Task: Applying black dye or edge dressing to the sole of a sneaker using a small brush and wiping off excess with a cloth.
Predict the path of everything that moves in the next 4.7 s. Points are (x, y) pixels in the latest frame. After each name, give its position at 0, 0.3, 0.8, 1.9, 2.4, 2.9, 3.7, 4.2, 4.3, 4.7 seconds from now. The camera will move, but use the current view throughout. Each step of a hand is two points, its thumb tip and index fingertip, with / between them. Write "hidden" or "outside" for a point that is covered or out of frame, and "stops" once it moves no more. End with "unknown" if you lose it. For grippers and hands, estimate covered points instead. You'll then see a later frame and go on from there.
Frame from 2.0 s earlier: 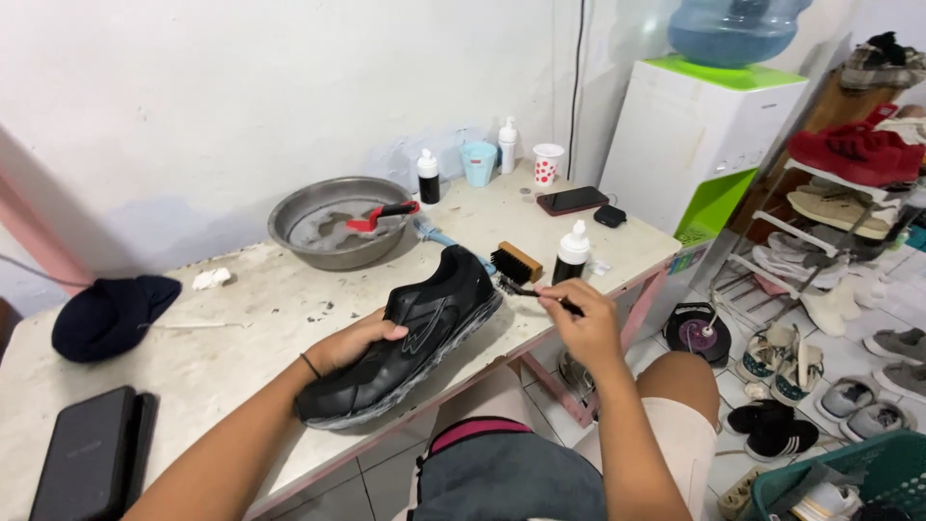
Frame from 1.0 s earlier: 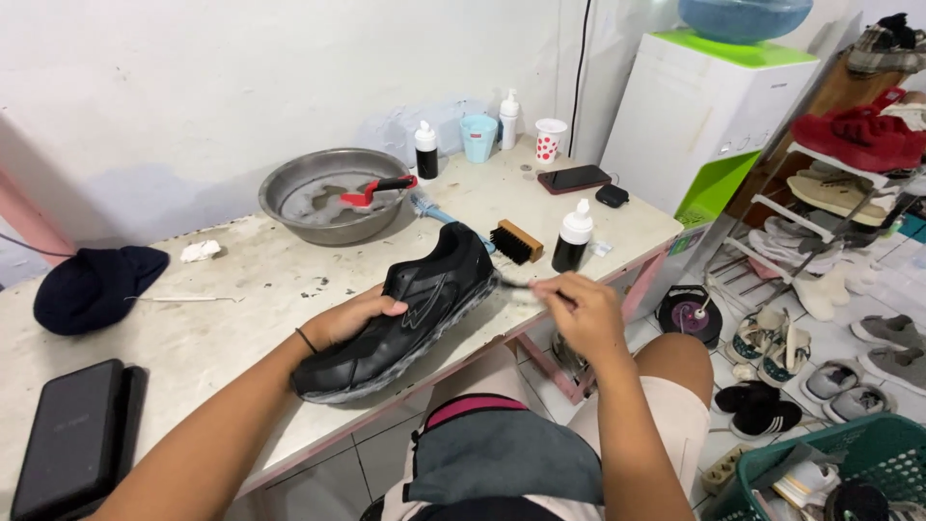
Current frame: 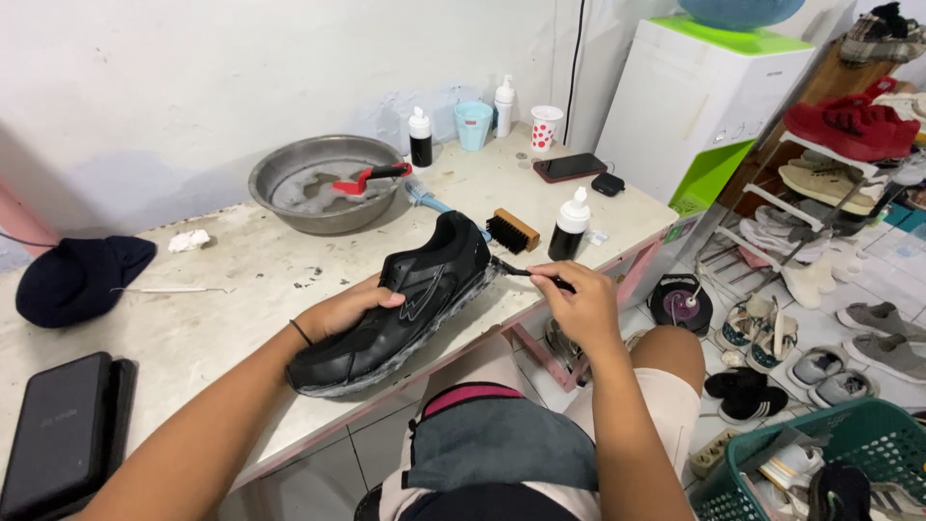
black sneaker: (396, 308) (397, 309) (397, 310) (395, 306) (396, 304) (394, 307) (395, 295) (394, 281) stops
small thin black brush: (530, 274) (530, 271) (542, 273) (517, 290) (505, 289) (477, 292) (449, 308) (443, 314) (426, 332) (433, 331)
left hand: (406, 303)/(422, 271) (408, 301)/(425, 270) (406, 301)/(423, 269) (404, 303)/(421, 274) (402, 299)/(417, 277) (408, 297)/(424, 271) (396, 290)/(412, 274) (397, 270)/(405, 243) (396, 270)/(399, 242) (399, 263)/(391, 230)
right hand: (532, 274)/(529, 272) (536, 270)/(529, 269) (548, 273)/(542, 266) (523, 292)/(515, 292) (515, 297)/(511, 299) (489, 289)/(489, 289) (463, 305)/(462, 305) (450, 310)/(451, 309) (443, 324)/(442, 326) (445, 326)/(443, 328)

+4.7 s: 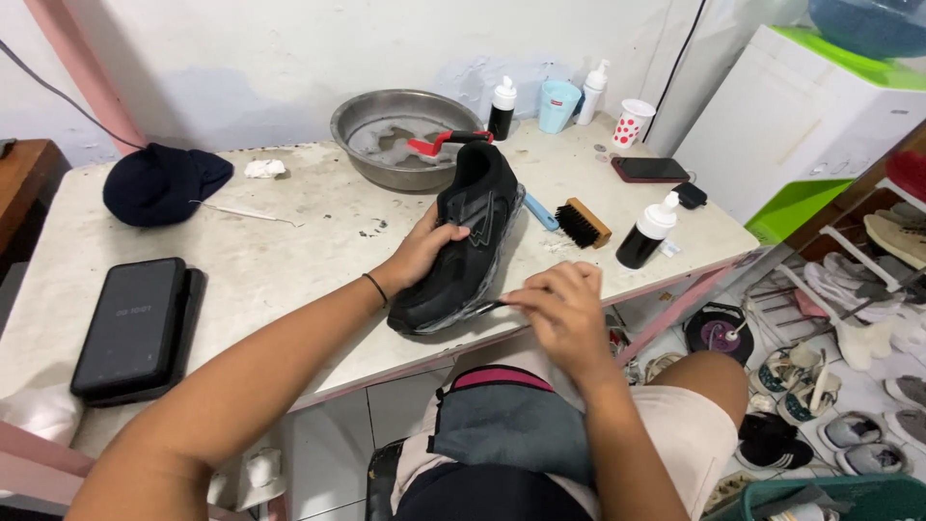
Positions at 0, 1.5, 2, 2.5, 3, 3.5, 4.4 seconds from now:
black sneaker: (463, 243) (458, 259) (464, 249) (466, 253) (465, 265) (493, 325) (487, 320)
small thin black brush: (501, 304) (578, 261) (564, 281) stops
gray and pink cloth: (509, 423) hidden (487, 430) (532, 431) (586, 374) (549, 393) (588, 378)
left hand: (475, 229)/(467, 195) (465, 247)/(476, 231) (464, 243)/(475, 225) (464, 248)/(476, 236) (460, 265)/(479, 238) (485, 326)/(516, 282) (493, 319)/(511, 280)
right hand: (512, 301)/(510, 303) (584, 275)/(585, 259) (486, 445)/(480, 411) (471, 399)/(471, 393) (643, 315)/(607, 310) (624, 304)/(614, 329) (646, 305)/(618, 295)

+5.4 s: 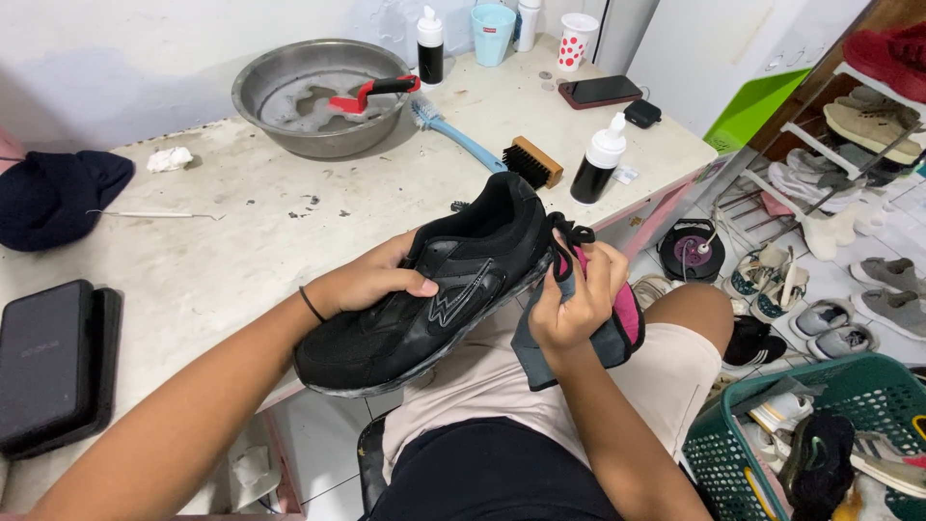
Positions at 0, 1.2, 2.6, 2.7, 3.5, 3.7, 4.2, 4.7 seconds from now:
black sneaker: (431, 292) (424, 283) (396, 209) (395, 211) (385, 208) (377, 207) stops
gray and pink cloth: (576, 318) (575, 319) (444, 331) (445, 333) (487, 346) (479, 342) (503, 346) (631, 343)
left hand: (436, 295)/(469, 244) (429, 273)/(453, 230) (390, 200)/(377, 166) (389, 201)/(370, 162) (373, 193)/(363, 163) stops
right hand: (559, 259)/(552, 237) (517, 271)/(517, 260) (431, 340)/(433, 339) (435, 341)/(434, 339) (533, 300)/(480, 289) (506, 294)/(475, 278) (543, 270)/(533, 295) (655, 249)/(658, 273)

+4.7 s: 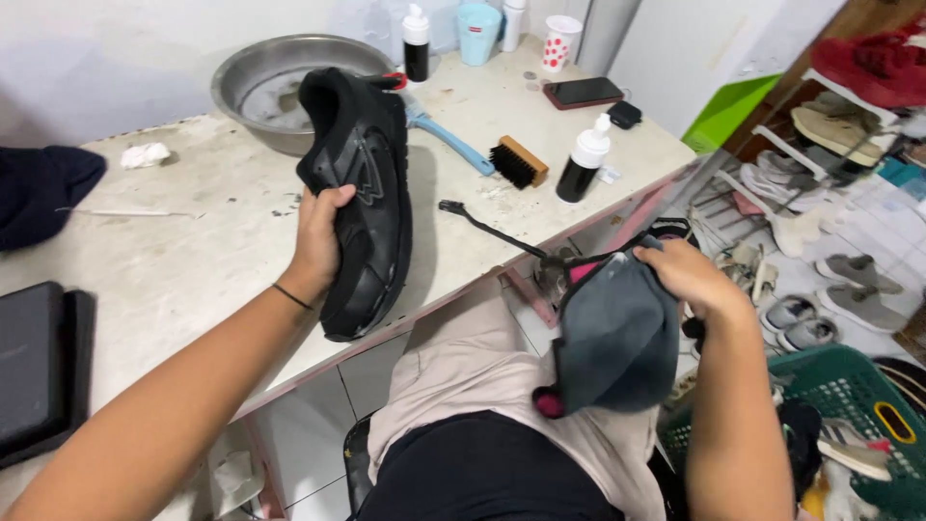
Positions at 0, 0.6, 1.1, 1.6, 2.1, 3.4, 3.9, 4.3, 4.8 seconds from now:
black sneaker: (362, 203) (373, 210) (374, 212) (396, 242) (403, 256) (401, 255) (403, 251) (401, 234) (369, 202)
gray and pink cloth: (615, 336) (575, 348) (604, 328) (482, 257) (503, 275) (466, 299) (490, 288) (463, 321) (414, 366)
left hand: (352, 187)/(343, 155) (365, 197)/(354, 158) (357, 218)/(376, 201) (385, 233)/(404, 211) (400, 247)/(424, 215) (400, 240)/(418, 220) (400, 238)/(413, 226) (402, 222)/(409, 192) (354, 175)/(339, 155)
right hand: (637, 244)/(640, 267) (566, 297)/(608, 276) (675, 277)/(691, 273) (516, 145)/(526, 136) (498, 220)/(497, 197) (485, 244)/(474, 223) (541, 216)/(527, 203) (441, 272)/(432, 267) (418, 359)/(401, 322)

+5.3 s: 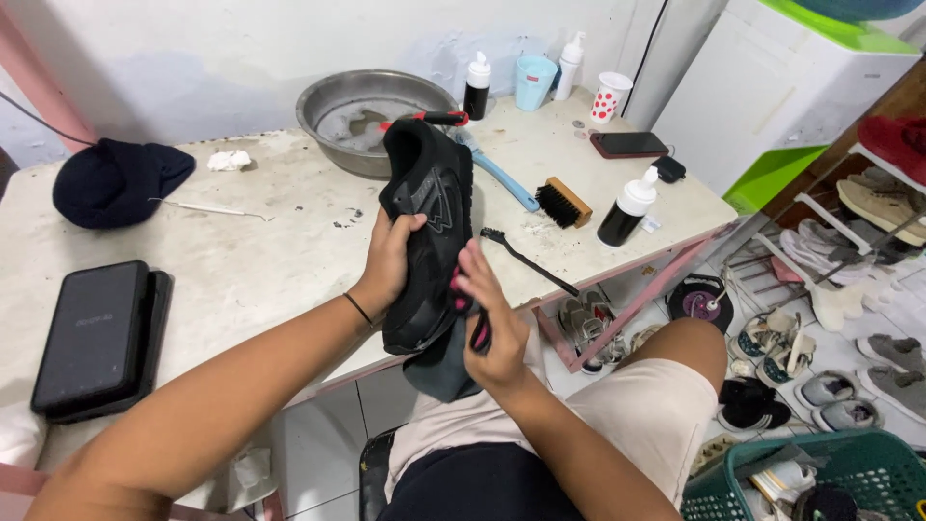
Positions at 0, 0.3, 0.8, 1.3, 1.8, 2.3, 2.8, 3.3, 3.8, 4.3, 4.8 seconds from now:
black sneaker: (428, 236) (417, 224) (427, 238) (433, 239) (433, 240) (441, 245) (441, 245) (440, 248) (445, 238) (455, 272) (455, 281)
gray and pink cloth: (447, 360) (419, 372) (445, 377) (459, 367) (451, 375) (475, 371) (461, 379) (444, 394) (461, 383) (504, 353) (499, 390)
left hand: (420, 212)/(410, 188) (396, 199)/(382, 183) (422, 206)/(411, 190) (427, 209)/(403, 197) (432, 206)/(395, 192) (443, 218)/(424, 199) (438, 216)/(412, 196) (435, 217)/(418, 200) (446, 218)/(432, 185) (453, 262)/(470, 243) (445, 276)/(467, 253)
right hand: (463, 301)/(451, 272) (423, 363)/(401, 341) (462, 387)/(427, 348) (468, 363)/(457, 340) (461, 342)/(451, 340) (517, 306)/(499, 301) (469, 337)/(464, 336) (452, 368)/(451, 360) (462, 339)/(455, 336) (553, 279)/(543, 287) (472, 315)/(495, 339)

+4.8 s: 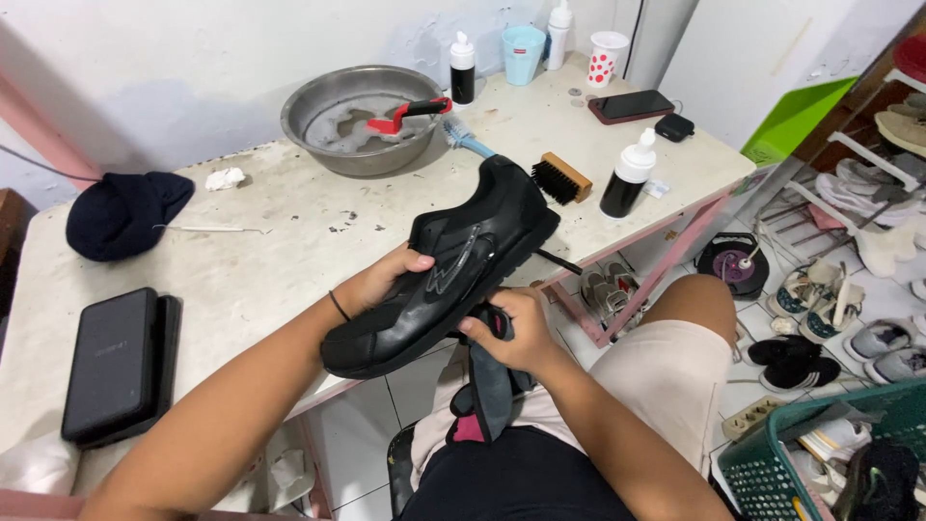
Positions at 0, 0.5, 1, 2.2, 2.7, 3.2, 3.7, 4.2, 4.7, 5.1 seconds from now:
black sneaker: (446, 272) (450, 278) (461, 265) (466, 287) (466, 289) (468, 289) (457, 280) stops
gray and pink cloth: (489, 379) (496, 371) (486, 380) (525, 334) (527, 341) (533, 332) (551, 326) (544, 338) (541, 326) (532, 336)
left hand: (433, 269)/(457, 243) (425, 278)/(455, 240) (454, 289)/(476, 203) (456, 292)/(493, 276) (462, 260)/(495, 276) (462, 264)/(493, 270) (455, 253)/(477, 255) (453, 262)/(484, 260) (442, 256)/(466, 251) (449, 260)/(471, 256)
right hand: (455, 306)/(482, 328) (472, 313)/(494, 256) (478, 304)/(516, 252) (536, 271)/(534, 287) (527, 276)/(538, 275) (532, 279)/(547, 283) (576, 267)/(579, 261) (555, 270)/(556, 266) (547, 273)/(546, 272) (535, 274)/(526, 278)

